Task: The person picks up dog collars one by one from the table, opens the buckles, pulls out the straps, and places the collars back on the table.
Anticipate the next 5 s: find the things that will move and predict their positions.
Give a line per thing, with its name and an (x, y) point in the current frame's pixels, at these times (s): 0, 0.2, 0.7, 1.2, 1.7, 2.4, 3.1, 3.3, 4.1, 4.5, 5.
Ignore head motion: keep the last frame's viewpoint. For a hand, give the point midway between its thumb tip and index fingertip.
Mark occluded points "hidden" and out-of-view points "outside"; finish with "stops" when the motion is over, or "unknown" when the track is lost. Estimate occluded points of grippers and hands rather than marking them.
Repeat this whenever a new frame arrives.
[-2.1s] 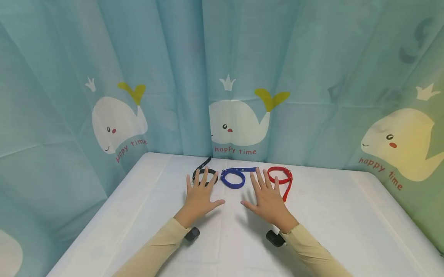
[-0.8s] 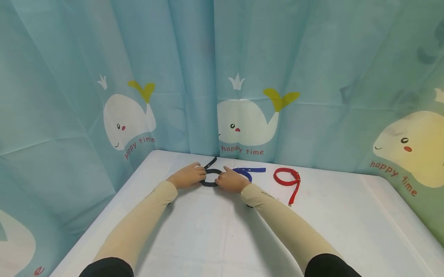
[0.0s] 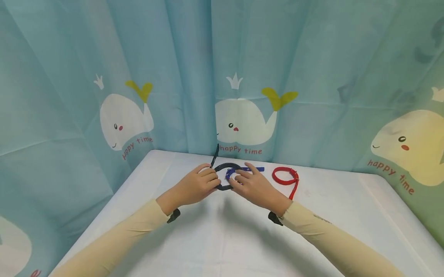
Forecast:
black dog collar: (226, 174) (232, 181) (242, 187) (245, 190) (245, 194) (244, 192) stops
left hand: (217, 186) (223, 190) (238, 191) (238, 193) (240, 194) (242, 192) (239, 192) (237, 190) (236, 190) (234, 188) (237, 190)
right hand: (231, 188) (240, 194) (246, 195) (253, 191) (248, 194) stops

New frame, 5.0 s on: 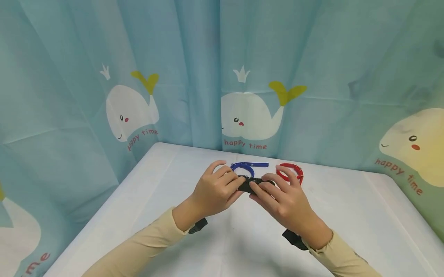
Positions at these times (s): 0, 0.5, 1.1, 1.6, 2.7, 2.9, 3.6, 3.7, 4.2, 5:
black dog collar: (248, 185) (248, 184) (247, 194) (249, 189) stops
right hand: (251, 190) (248, 201) (258, 192) (254, 189) (257, 185) (255, 187) stops

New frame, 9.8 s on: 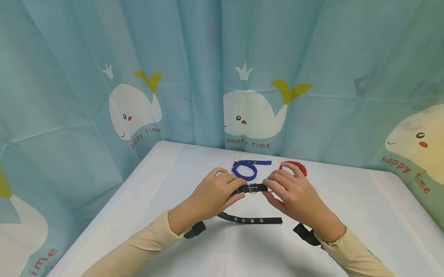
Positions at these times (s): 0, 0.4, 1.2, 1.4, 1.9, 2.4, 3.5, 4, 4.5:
blue dog collar: (246, 169) (246, 169) (246, 169) (246, 169) (246, 169) (246, 169) (249, 165) (258, 162) (258, 166)
left hand: (245, 190) (245, 196) (195, 188) (192, 190) (188, 193) (207, 179) (238, 169) (248, 165) (252, 167)
right hand: (265, 188) (261, 194) (301, 206) (302, 210) (305, 215) (287, 189) (256, 176) (266, 170) (264, 170)

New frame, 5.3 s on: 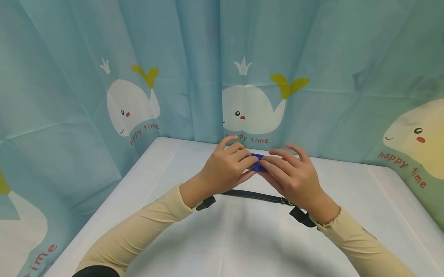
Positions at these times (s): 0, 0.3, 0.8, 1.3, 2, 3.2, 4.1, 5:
blue dog collar: (258, 163) (258, 168) (259, 173) (259, 169) (260, 167) (260, 168) (256, 170) (255, 171)
left hand: (255, 166) (257, 169) (252, 168) (256, 169) (250, 169) (254, 172) (253, 173) (251, 175)
right hand: (260, 166) (263, 168) (267, 174) (263, 172) (265, 173) (265, 175) (262, 173) (257, 180)

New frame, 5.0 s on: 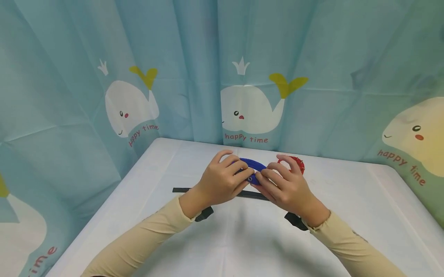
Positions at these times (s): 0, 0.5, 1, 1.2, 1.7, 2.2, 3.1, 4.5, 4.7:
blue dog collar: (254, 171) (251, 172) (251, 176) (251, 174) (251, 175) (251, 174) (257, 186) (250, 180) (250, 180)
left hand: (250, 175) (246, 175) (244, 175) (245, 175) (246, 175) (247, 174) (251, 188) (245, 181) (244, 180)

